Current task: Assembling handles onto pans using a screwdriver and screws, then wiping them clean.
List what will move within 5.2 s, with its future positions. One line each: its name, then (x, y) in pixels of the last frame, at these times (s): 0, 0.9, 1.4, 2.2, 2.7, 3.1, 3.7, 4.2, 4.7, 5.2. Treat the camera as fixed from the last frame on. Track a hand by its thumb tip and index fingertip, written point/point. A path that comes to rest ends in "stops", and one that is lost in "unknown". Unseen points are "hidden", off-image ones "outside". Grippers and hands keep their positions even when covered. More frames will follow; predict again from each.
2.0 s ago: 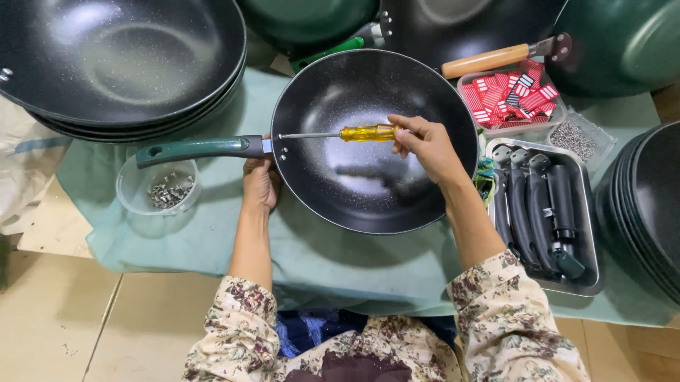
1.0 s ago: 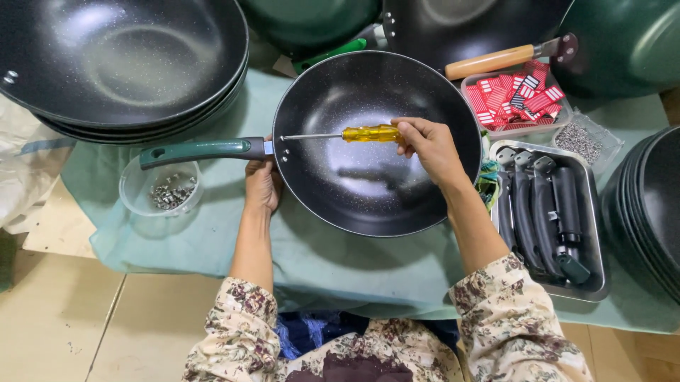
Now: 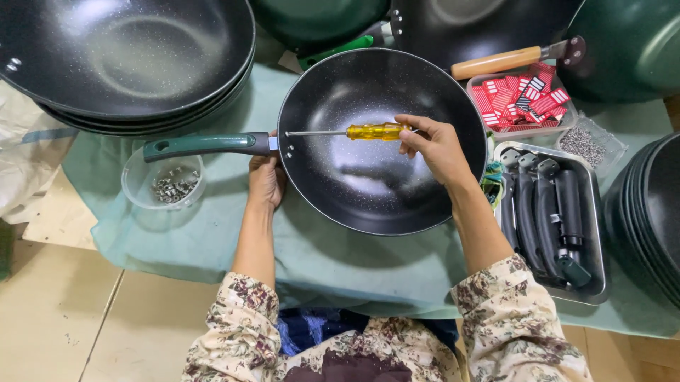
left hand: (285, 141)/(277, 135) (284, 152)/(280, 150) (286, 150)/(282, 148) (285, 150)/(281, 147) (284, 151)/(279, 151) stops

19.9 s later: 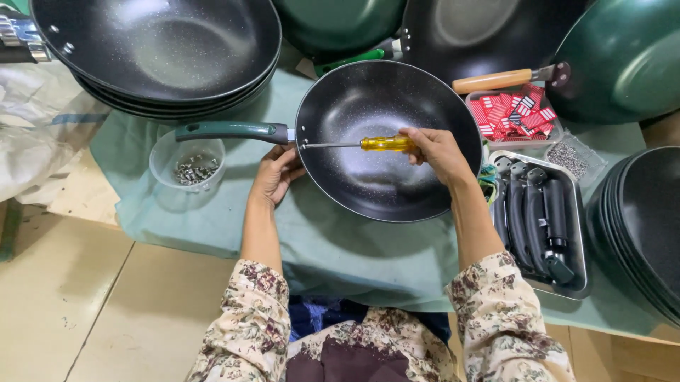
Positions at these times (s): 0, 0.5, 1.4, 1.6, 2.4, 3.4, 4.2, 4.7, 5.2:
yellow-handled screwdriver: (371, 143) (369, 150) (388, 148) (445, 168) (505, 250) (471, 239) stops
green patterned cloth: (488, 183) (488, 183) (488, 183) (488, 183) (488, 183) (488, 183) (483, 182) (504, 174) (489, 180)
left hand: (298, 152)/(292, 153) (297, 151)/(290, 152) (293, 151)/(291, 147) (293, 172)/(292, 167) (468, 261)/(476, 241) (446, 249)/(454, 237) (439, 251)/(457, 243) (438, 257)/(461, 251) (434, 260)/(458, 258)
right hand: (407, 130)/(400, 131) (411, 153)/(408, 136) (426, 157)/(427, 141) (487, 192)/(491, 177) (492, 281)/(504, 271) (485, 215)/(490, 202) (484, 180)/(491, 147) (514, 165)/(531, 133) (495, 170)/(509, 135)

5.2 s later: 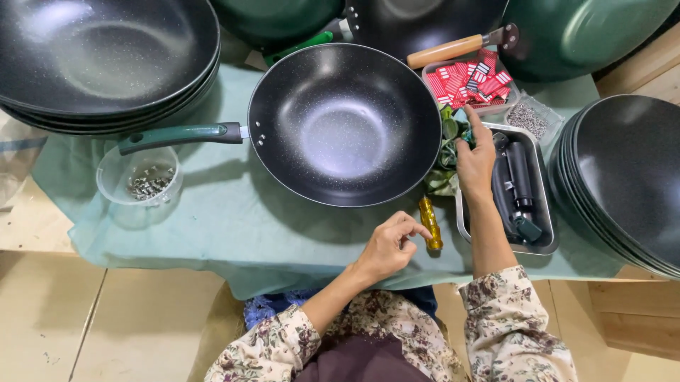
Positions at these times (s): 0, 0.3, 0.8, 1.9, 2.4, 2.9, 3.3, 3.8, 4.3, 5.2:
black pan with dark green handle: (344, 125) (344, 125) (344, 125) (345, 126) (344, 133) (341, 131) (345, 151) (358, 160) (367, 160) (325, 146)
green patterned cloth: (449, 154) (445, 157) (442, 157) (448, 188) stops
left hand: (408, 242)/(430, 236) (401, 248)/(423, 243) (385, 243)/(406, 239) (319, 193)/(278, 167) (328, 208)/(273, 179) (279, 179)/(253, 127) (266, 141)/(270, 94) (275, 156)/(270, 130) (284, 191)/(278, 168) (247, 101)/(257, 79)
right hand: (457, 142)/(466, 105) (448, 128)/(463, 104) (434, 137)/(453, 107) (443, 144)/(446, 136) (434, 128)/(437, 106) (432, 130)/(436, 116) (422, 95)/(425, 82) (453, 126)/(451, 126) (464, 155)/(462, 148) (392, 207)/(393, 185)

